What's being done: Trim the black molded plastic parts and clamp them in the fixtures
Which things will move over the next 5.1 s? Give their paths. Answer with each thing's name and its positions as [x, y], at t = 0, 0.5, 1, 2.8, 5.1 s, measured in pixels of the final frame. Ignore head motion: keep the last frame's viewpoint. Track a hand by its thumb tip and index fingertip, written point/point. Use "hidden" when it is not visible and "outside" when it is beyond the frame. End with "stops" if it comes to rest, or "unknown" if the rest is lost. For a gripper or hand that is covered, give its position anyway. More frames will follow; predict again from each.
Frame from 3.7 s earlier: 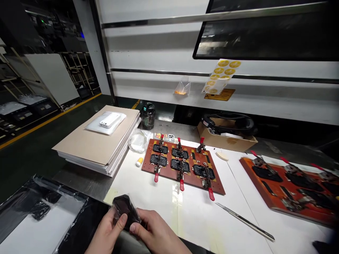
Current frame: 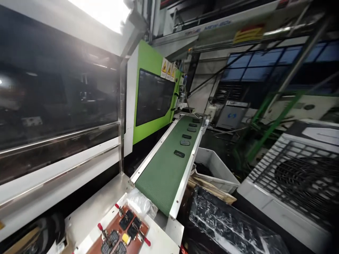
black molded plastic part: [179, 154] [177, 149] [148, 183] outside outside

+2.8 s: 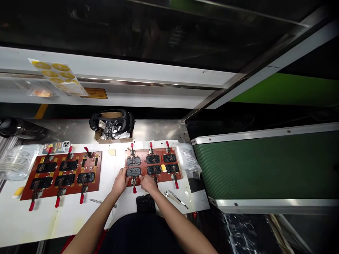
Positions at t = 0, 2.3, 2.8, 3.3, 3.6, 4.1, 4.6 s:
black molded plastic part: [169, 158] [169, 158] [169, 158] [171, 159] [170, 160] [173, 198] [194, 243]
left hand: [129, 176]/[130, 169] [177, 164]/[172, 158] [177, 161]/[175, 156] [175, 160]/[173, 156] [175, 160]/[174, 155] [189, 204]/[188, 203] outside/[199, 229]

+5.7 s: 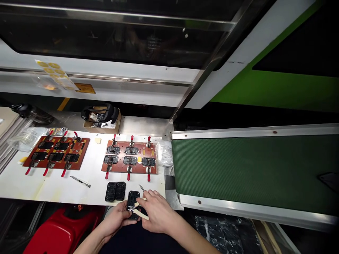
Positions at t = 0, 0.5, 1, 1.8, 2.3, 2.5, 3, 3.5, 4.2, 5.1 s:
black molded plastic part: [133, 205] [133, 203] [134, 206] [135, 207] [137, 209] [137, 209] [137, 207] [136, 209] [134, 210] [127, 201]
cream-handled cutting nippers: [138, 211] [138, 210] [137, 212] [139, 211] [141, 211] [140, 211] [139, 211] [130, 198] [130, 203] [133, 195]
left hand: [135, 213]/[139, 203] [135, 212]/[138, 203] [135, 218]/[137, 212] [137, 217]/[139, 211] [140, 219]/[139, 215] [139, 221]/[138, 216] [138, 217]/[137, 215] [136, 216]/[135, 214] [135, 216]/[135, 213] [127, 204]/[126, 206]
right hand: [142, 220]/[138, 202] [141, 218]/[138, 200] [139, 223]/[141, 209] [140, 221]/[141, 203] [143, 219]/[146, 209] [144, 220]/[146, 211] [142, 217]/[144, 212] [129, 205]/[133, 197] [137, 204]/[133, 198] [130, 198]/[133, 199]

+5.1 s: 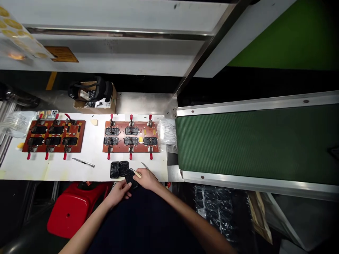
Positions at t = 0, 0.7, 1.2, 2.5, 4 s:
black molded plastic part: [131, 179] [116, 170] [116, 168] stops
black molded plastic part: [334, 153] [334, 153] [334, 153] [334, 153] [209, 172]
cream-handled cutting nippers: [136, 173] [130, 170] [140, 172] [140, 168] [139, 163]
left hand: [131, 182]/[130, 183] [113, 172]/[112, 167] [128, 177]/[127, 161] [127, 178]/[131, 164] [134, 180]/[138, 179]
right hand: [134, 176]/[137, 177] [128, 171]/[129, 166] [138, 174]/[138, 170] [138, 174]/[139, 166] [212, 188]/[196, 160]

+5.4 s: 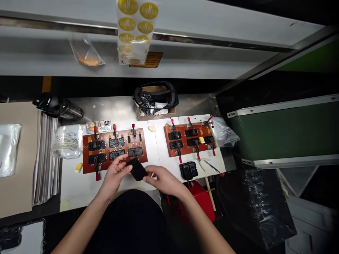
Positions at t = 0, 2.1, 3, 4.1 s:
black molded plastic part: [137, 169] [135, 138] stops
black molded plastic part: [117, 143] [118, 141] [109, 180] [102, 206]
left hand: [131, 165]/[129, 155] [113, 144]/[115, 136] [115, 187]/[115, 178] [107, 208]/[107, 194]
right hand: [144, 177]/[144, 176] [110, 123]/[116, 126] [111, 178]/[117, 186] [147, 171]/[150, 167]

